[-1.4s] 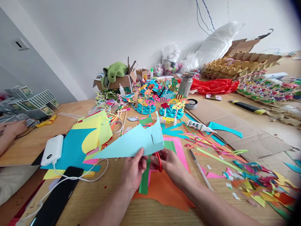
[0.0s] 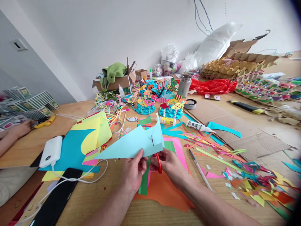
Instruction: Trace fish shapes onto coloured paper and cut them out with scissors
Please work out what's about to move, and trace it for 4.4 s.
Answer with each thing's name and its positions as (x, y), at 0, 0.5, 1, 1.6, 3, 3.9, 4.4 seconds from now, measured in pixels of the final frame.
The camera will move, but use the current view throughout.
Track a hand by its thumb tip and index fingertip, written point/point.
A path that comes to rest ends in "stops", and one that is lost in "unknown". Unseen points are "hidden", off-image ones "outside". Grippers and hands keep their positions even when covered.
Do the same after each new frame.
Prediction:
right hand: (148, 160)/(154, 158) (149, 159)/(154, 158) (151, 157)/(152, 158) (150, 158)/(151, 159) (152, 157)/(154, 158) (149, 158)/(155, 158) (151, 154)/(151, 156)

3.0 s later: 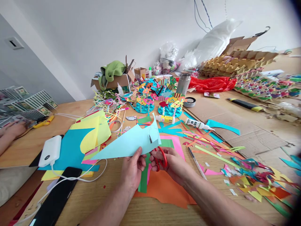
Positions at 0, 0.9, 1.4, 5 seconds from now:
right hand: (151, 155)/(153, 156) (148, 157)/(155, 157) (150, 152)/(150, 154) (152, 147)/(153, 157)

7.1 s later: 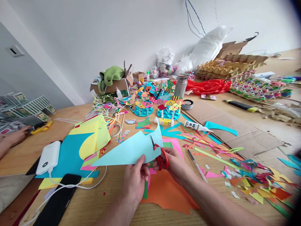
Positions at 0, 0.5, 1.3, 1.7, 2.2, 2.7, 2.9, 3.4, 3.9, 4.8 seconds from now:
red-handled scissors: (162, 158) (162, 159) (163, 160) (163, 159) (179, 140) (178, 138) (167, 126) (152, 130) (152, 130) (167, 140)
large light blue paper sheet: (135, 149) (138, 150) (141, 151) (138, 151) (146, 156) (148, 161) (147, 161) (143, 163) stops
small light blue paper piece: hidden hidden hidden (159, 130) (159, 130) (159, 130) (159, 130) hidden hidden (131, 148)
left hand: (148, 155)/(146, 162) (148, 157)/(148, 166) (150, 157)/(149, 166) (148, 156)/(146, 164) (142, 157)/(139, 163) (141, 151)/(133, 166) (140, 150)/(133, 165) (140, 151)/(136, 164) (140, 152)/(136, 165) (137, 150)/(136, 147)
right hand: (154, 148)/(153, 156) (153, 147)/(150, 154) (154, 147)/(153, 155) (154, 148)/(154, 155) (174, 133)/(175, 136) (169, 135)/(175, 133) (164, 129)/(165, 125) (156, 127)/(154, 126) (155, 126)/(153, 127) (156, 138)/(164, 136)

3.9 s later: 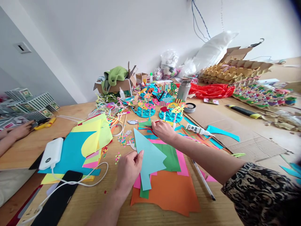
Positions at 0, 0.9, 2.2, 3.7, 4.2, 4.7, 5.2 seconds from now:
red-handled scissors: (154, 131) (170, 142) (172, 143) (162, 161) (162, 161) (161, 161) (165, 152)
small light blue paper piece: hidden (135, 148) (138, 151) (137, 151) (138, 151) (139, 151) (145, 154)
left hand: (142, 152)/(137, 165) (139, 151)/(138, 147) (140, 150)/(138, 149) (141, 150)/(140, 149) (142, 151)/(141, 150) (142, 151)/(142, 150) (146, 154)/(147, 154)
right hand: (157, 127)/(155, 128) (159, 139)/(167, 138) (162, 140)/(168, 140) (150, 162)/(162, 163) (150, 161)/(161, 163) (150, 161)/(161, 162) (156, 155)/(161, 150)

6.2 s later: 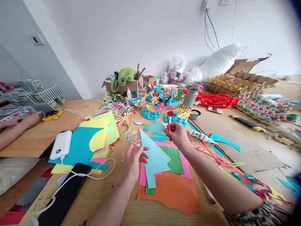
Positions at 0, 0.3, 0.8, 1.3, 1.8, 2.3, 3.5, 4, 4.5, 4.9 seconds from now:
red-handled scissors: (169, 130) (159, 126) (161, 128) (157, 157) (154, 156) (224, 179) (163, 153) (164, 154) (166, 156) (166, 160)
small light blue paper piece: (157, 127) (150, 125) (152, 127) stops
curved light blue paper scrap: hidden hidden hidden (150, 154) (149, 154) hidden (220, 183) stops
left hand: (145, 146)/(140, 141) (144, 145)/(140, 141) (144, 146)/(141, 142) (145, 156)/(149, 150) (140, 155)/(145, 154) (144, 154)/(144, 145) (150, 164)/(150, 162) (157, 159)/(160, 162) (158, 158)/(158, 163) (157, 159)/(157, 162)
right hand: (164, 129)/(167, 128) (158, 126)/(158, 125) (162, 128)/(163, 126) (159, 158)/(155, 153) (158, 154)/(155, 153) (222, 181)/(223, 179) (166, 159)/(166, 151) (167, 159)/(166, 153) (167, 158)/(167, 156) (168, 162)/(167, 161)

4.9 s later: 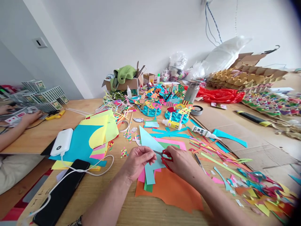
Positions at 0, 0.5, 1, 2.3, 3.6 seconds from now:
red-handled scissors: (165, 156) (170, 159) (171, 152) (181, 144) (187, 139)
large light blue paper sheet: (150, 146) (150, 146) (150, 146) (155, 138) (122, 126)
left hand: (155, 153)/(155, 157) (155, 152)/(154, 157) (152, 153)/(152, 156) (145, 141)/(145, 145) (121, 132)/(119, 135)
right hand: (168, 158)/(167, 157) (160, 157)/(166, 153) (171, 151)/(173, 149) (170, 143)/(177, 143) (177, 137)/(186, 137)

